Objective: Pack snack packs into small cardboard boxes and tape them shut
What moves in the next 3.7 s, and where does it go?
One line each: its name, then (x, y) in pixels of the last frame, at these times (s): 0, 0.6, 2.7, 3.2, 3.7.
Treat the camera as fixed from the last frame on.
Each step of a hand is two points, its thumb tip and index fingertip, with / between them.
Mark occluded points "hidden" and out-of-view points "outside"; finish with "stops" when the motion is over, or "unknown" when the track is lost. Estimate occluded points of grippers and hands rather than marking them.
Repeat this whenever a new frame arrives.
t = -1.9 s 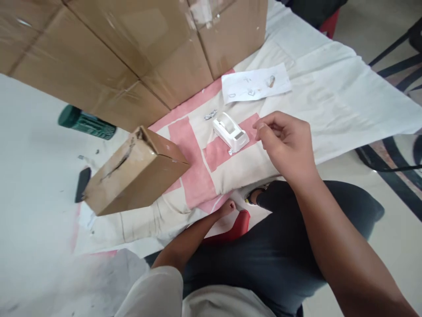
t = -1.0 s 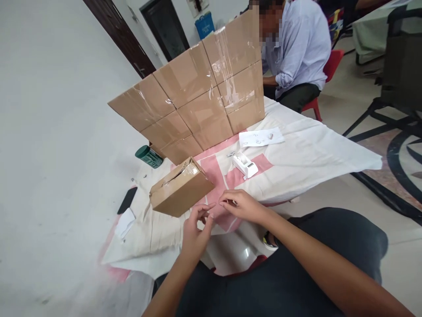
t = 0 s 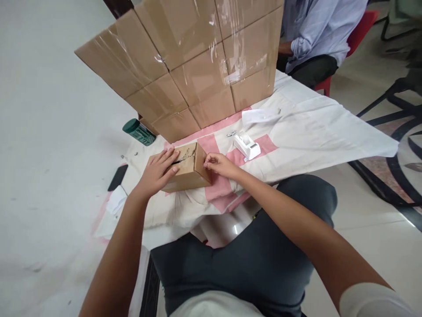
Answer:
left hand: (176, 167)/(178, 152) (177, 169)/(181, 156) (184, 180)/(181, 171) unknown
right hand: (202, 165)/(208, 166) (202, 159)/(214, 161) (293, 116)/(293, 117) (307, 155)/(315, 143) (258, 123)/(261, 124)

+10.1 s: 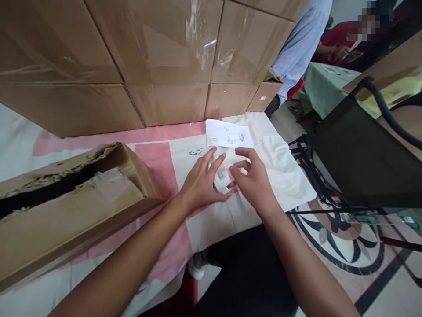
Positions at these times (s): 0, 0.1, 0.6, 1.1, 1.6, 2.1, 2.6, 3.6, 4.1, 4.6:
strip of clear tape: hidden (240, 177) (240, 198) (237, 193) (239, 193) (242, 193) (239, 190) (233, 187) (225, 183) (227, 180)
left hand: (230, 193)/(224, 154) (229, 194)/(225, 155) (228, 194)/(225, 157) (228, 193)/(225, 158) (228, 193)/(225, 159) (232, 193)/(225, 163) (218, 168)/(218, 161) (217, 163)/(217, 164) (219, 162)/(216, 160) (218, 162)/(215, 161)
right hand: (233, 165)/(238, 151) (243, 170)/(248, 155) (243, 200)/(246, 191) (238, 194)/(242, 205) (240, 195)/(245, 205) (241, 192)/(247, 200) (240, 191)/(245, 196) (231, 186)/(236, 193) (222, 175)/(229, 183) (217, 172)/(226, 182)

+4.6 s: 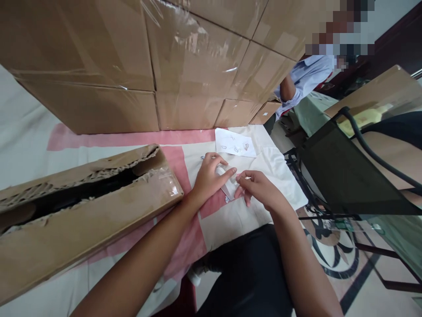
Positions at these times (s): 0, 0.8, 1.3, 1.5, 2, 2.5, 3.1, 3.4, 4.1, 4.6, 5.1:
strip of clear tape: (243, 183) (245, 179) (251, 180) (253, 182) (256, 183) (254, 191) (246, 191) (244, 190) (236, 179) hidden hidden
left hand: (231, 167)/(228, 166) (239, 181)/(237, 168) (235, 182)/(237, 168) (234, 183)/(237, 168) (237, 176)/(238, 169) (226, 166)/(233, 167) (229, 168)/(230, 171) (230, 168)/(231, 168) (228, 171)/(232, 171) (229, 171)/(230, 170) (232, 171)/(232, 174)
right hand: (232, 176)/(240, 185) (247, 177)/(252, 188) (256, 180)/(259, 192) (258, 179)/(261, 191) (262, 181)/(264, 190) (256, 190)/(260, 198) (248, 188)/(250, 197) (245, 187)/(248, 196) (236, 178)/(242, 190) stops

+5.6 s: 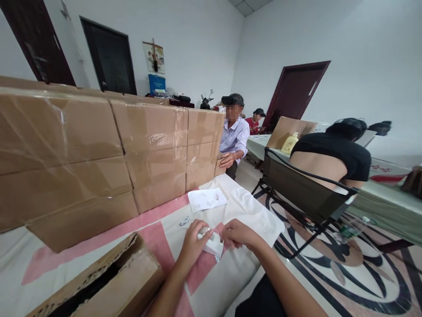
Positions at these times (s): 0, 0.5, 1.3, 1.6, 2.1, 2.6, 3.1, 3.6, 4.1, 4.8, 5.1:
strip of clear tape: hidden (224, 236) (225, 238) (226, 242) (229, 242) (232, 245) (234, 243) (233, 242) (234, 241) (231, 243) (235, 240)
left hand: (210, 228)/(208, 230) (213, 232)/(210, 233) stops
right hand: (223, 236)/(224, 243) (224, 239)/(230, 246) (224, 239)/(232, 244) (229, 246)/(230, 247) (235, 249)/(229, 244) (238, 252)/(241, 249) (240, 247)/(246, 249) (239, 241)/(242, 247) (241, 244)/(249, 240) (237, 252)/(241, 247) (244, 248)/(244, 243)

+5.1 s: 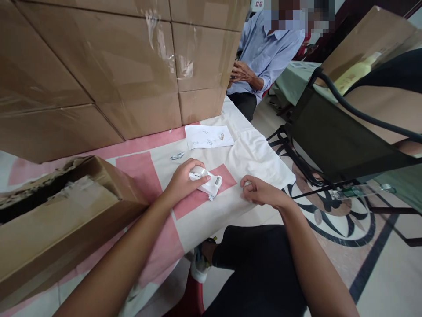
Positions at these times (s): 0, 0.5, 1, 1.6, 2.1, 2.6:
strip of clear tape: (232, 185) (220, 186) (222, 185) (228, 184) (227, 187) (233, 182)
right hand: (241, 194)/(243, 189) (220, 193)/(219, 191) (222, 192)/(220, 191) (238, 194)/(233, 187) (236, 197)/(227, 195) (242, 187)/(235, 183)

